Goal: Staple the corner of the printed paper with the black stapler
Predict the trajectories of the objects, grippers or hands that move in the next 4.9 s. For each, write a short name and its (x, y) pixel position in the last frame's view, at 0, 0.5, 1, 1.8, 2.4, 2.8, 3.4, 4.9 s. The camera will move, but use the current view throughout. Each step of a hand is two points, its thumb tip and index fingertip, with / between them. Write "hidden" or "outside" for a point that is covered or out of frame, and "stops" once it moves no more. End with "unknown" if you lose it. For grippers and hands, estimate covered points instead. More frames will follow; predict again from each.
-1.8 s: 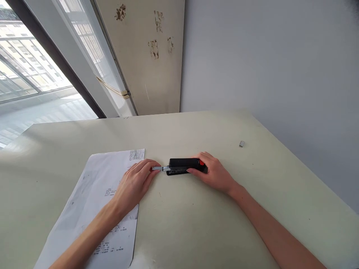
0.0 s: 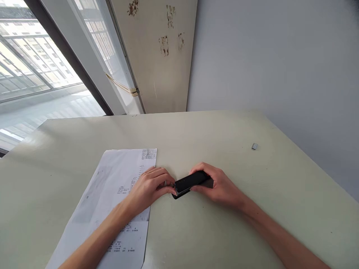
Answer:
black stapler with red button: (192, 183) (192, 179) (192, 174) (198, 170) (200, 166) (199, 170) (197, 173) (186, 176)
printed white paper: (111, 207) (111, 207) (111, 206) (137, 222) (154, 220) (158, 220) (164, 226) (157, 233)
left hand: (179, 189)/(173, 188) (175, 184)/(171, 185) (132, 152)/(127, 149) (152, 167)/(149, 168) (158, 170)/(155, 172) (157, 169)/(155, 171) (157, 172)/(159, 167) (157, 174)/(160, 169)
right hand: (192, 187)/(192, 179) (190, 183)/(192, 176) (192, 177)/(194, 169) (196, 174)/(198, 168) (197, 170)/(201, 164) (197, 173)/(199, 168) (198, 172)/(200, 167) (173, 159)/(172, 159)

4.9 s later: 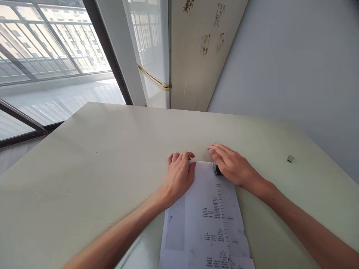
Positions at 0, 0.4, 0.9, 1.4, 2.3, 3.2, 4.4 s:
black stapler with red button: (225, 170) (225, 170) (239, 170) (229, 167) (237, 157) (241, 155) (241, 155)
printed white paper: (203, 215) (203, 215) (204, 214) (205, 220) (189, 203) (186, 202) (244, 169)
left hand: (192, 163)/(195, 160) (192, 163)/(195, 160) (192, 163)/(194, 160) (190, 163)/(192, 160) (184, 157)/(181, 154) (183, 155)/(175, 153) (184, 147)/(184, 153)
right hand: (212, 151)/(206, 152) (211, 154)/(205, 154) (209, 155)/(205, 150) (217, 148)/(208, 148) (236, 161)/(235, 156) (233, 181)/(234, 183) (277, 145)/(270, 152)

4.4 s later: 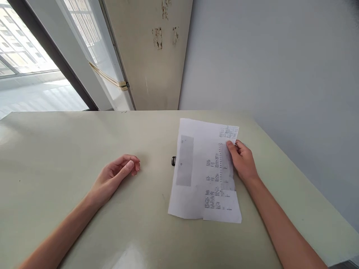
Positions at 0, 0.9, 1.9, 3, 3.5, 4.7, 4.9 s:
black stapler with red button: (181, 161) (188, 158) (166, 179) (171, 180) stops
printed white paper: (205, 169) (224, 179) stops
left hand: (133, 162)/(138, 167) (140, 166)/(141, 168) (143, 169)/(144, 169) stops
right hand: (228, 142)/(225, 148) (187, 161)/(186, 157) (170, 183)/(171, 176) (176, 187)/(175, 178) (177, 186)/(174, 174) (180, 185)/(176, 176) (180, 185)/(176, 176)

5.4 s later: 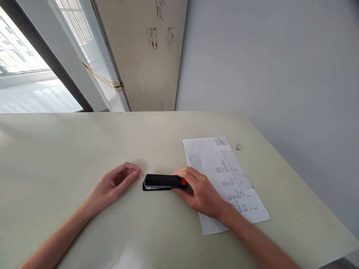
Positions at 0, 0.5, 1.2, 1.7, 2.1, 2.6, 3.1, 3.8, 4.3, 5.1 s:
black stapler with red button: (165, 182) (167, 178) (166, 178) (167, 182) (170, 183) (170, 186) (175, 173) (173, 176) (171, 178) (168, 176)
long strip of staples: hidden hidden (137, 185) (137, 180) (139, 182) (140, 185) (142, 191) (144, 200) (149, 203) (159, 210)
left hand: (139, 175)/(140, 177) (141, 177)/(142, 178) (113, 157)/(115, 162) (117, 158)/(130, 162) (127, 164)/(142, 166) (139, 172)/(145, 172) (142, 177)/(140, 158) (147, 180)/(157, 187) (147, 177)/(166, 186) (153, 181)/(175, 190)
right hand: (176, 189)/(172, 180) (179, 179)/(179, 169) (179, 181)/(180, 173) (174, 187)/(174, 183) (179, 177)/(172, 184) (179, 180)/(171, 184) (182, 179)/(182, 172) (180, 182)/(179, 173) (178, 184)/(175, 173) (160, 211)/(160, 208)

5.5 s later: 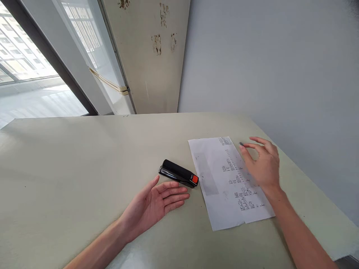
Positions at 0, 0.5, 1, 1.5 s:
black stapler with red button: (179, 173) (179, 173) (150, 158) (121, 137)
long strip of staples: (243, 144) (253, 161) stops
left hand: (161, 175)/(180, 186) (164, 178)/(179, 188) (163, 182)/(176, 196) (161, 181)/(175, 198)
right hand: (242, 147)/(242, 148) (217, 175)/(216, 165) (157, 161)/(159, 157) (127, 139)/(129, 133)

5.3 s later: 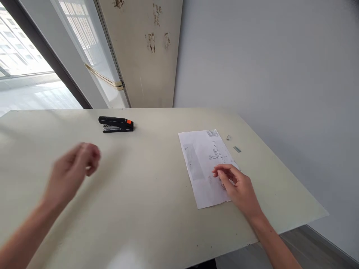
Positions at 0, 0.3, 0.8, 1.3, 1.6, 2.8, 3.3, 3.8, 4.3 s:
printed white paper: (208, 166) (196, 169) (178, 175) (154, 180) (144, 179) (135, 161) stops
short block of staples: (229, 137) (229, 137) (229, 137) (229, 137) (229, 137) (224, 139) (221, 139) (210, 139) (185, 149)
left hand: (94, 153)/(98, 158) (140, 161)/(136, 170) (153, 176)/(161, 163) (136, 169)/(138, 153) (127, 169)/(129, 150) (123, 164)/(126, 150) stops
right hand: (219, 171)/(215, 172) (199, 176)/(196, 178) (201, 161)/(198, 163) (202, 149)/(199, 151) (201, 144)/(198, 145) (223, 141)/(225, 137) (219, 141)/(221, 137) (209, 141)/(211, 139) (186, 152)/(185, 148)

